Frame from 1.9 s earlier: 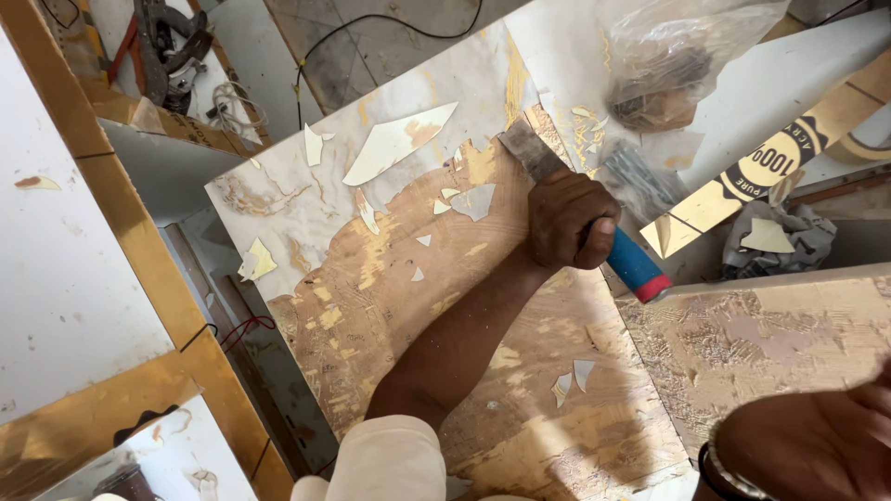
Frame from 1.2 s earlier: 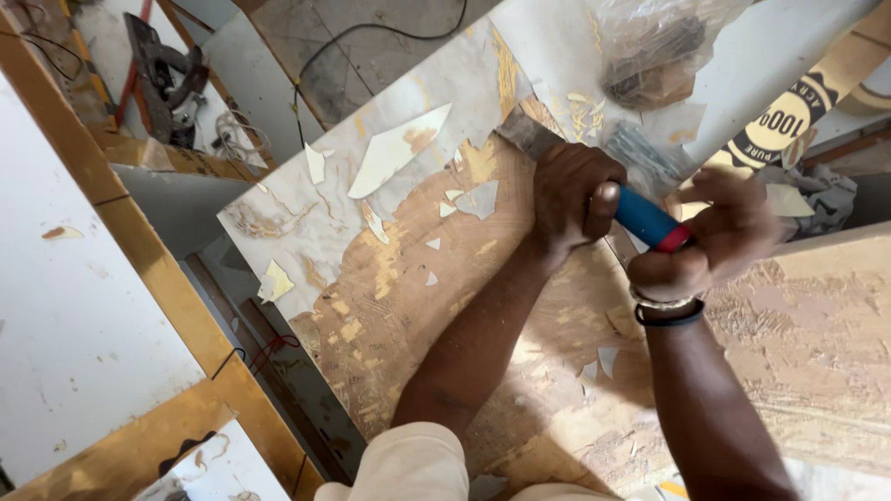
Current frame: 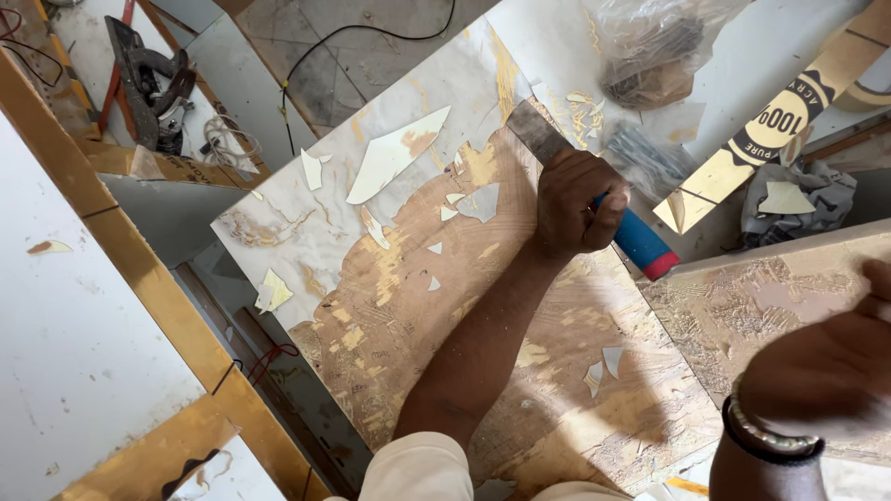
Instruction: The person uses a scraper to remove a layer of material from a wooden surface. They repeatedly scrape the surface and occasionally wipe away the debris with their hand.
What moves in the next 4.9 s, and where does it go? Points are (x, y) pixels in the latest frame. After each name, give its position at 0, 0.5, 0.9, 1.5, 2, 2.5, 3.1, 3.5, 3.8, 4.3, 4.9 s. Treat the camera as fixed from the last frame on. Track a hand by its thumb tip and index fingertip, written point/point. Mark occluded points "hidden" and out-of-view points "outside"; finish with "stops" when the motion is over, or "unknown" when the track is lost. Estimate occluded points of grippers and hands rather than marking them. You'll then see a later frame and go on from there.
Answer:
metal scraper with blue and red handle: (593, 192) (600, 193) (603, 188) (642, 186) (637, 176) (634, 202) (638, 221) (681, 213) (672, 202) (679, 208) (701, 220)
left hand: (627, 189)/(615, 198) (632, 185)/(620, 197) (620, 154)/(615, 167) (645, 170)/(651, 177) (658, 186)/(654, 179) (670, 224)/(660, 202) (669, 213)/(667, 220) (722, 215)/(720, 211) (718, 214)/(724, 201) (739, 222)/(719, 205) (769, 240)/(761, 209)
right hand: (760, 297)/(756, 214) (799, 348)/(788, 236) (766, 329)/(756, 222) (836, 314)/(865, 201) (678, 255)/(711, 203) (673, 250)/(687, 240) (675, 302)/(703, 243) (692, 286)/(702, 235) (716, 268)/(715, 226) (727, 278)/(715, 237) (719, 273)/(701, 237)

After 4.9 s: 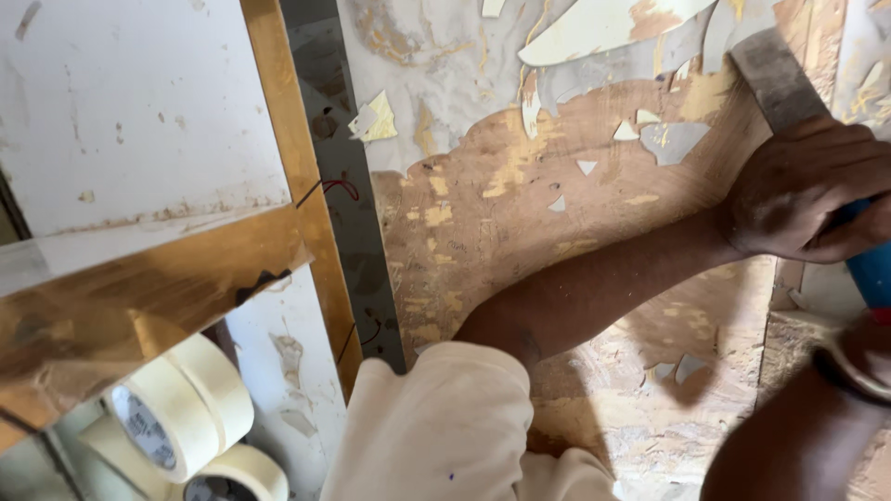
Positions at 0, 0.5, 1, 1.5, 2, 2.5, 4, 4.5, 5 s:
metal scraper with blue and red handle: (826, 171) (818, 153) outside (806, 100) (880, 257) (844, 322) (795, 330) (810, 304) (810, 304)
left hand: outside outside outside outside outside outside/(855, 154) (870, 322)/(837, 296) outside outside
right hand: (838, 226)/(825, 187) (854, 248)/(833, 213) outside outside outside outside (825, 498)/(869, 440) outside outside

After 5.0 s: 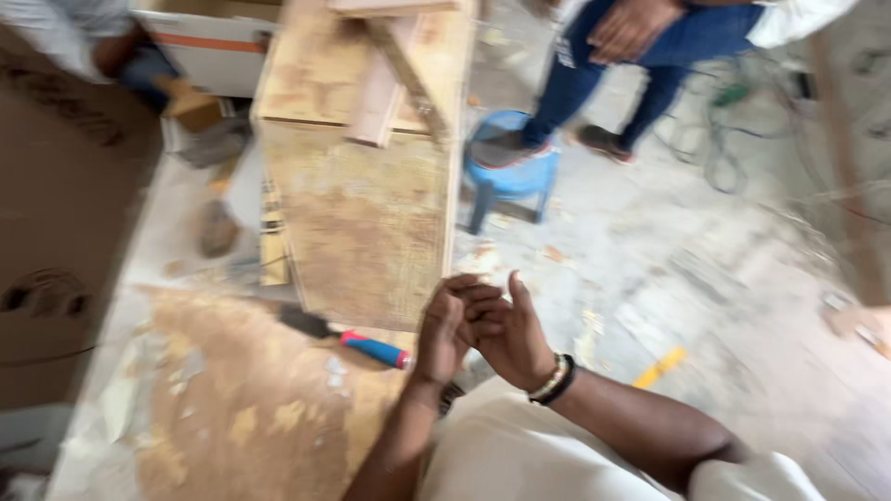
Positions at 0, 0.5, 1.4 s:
left hand: (451, 304)/(489, 279) (489, 297)/(535, 282) (595, 262)/(617, 256)
right hand: (528, 273)/(485, 292) (519, 356)/(502, 292) (827, 251)/(745, 217)

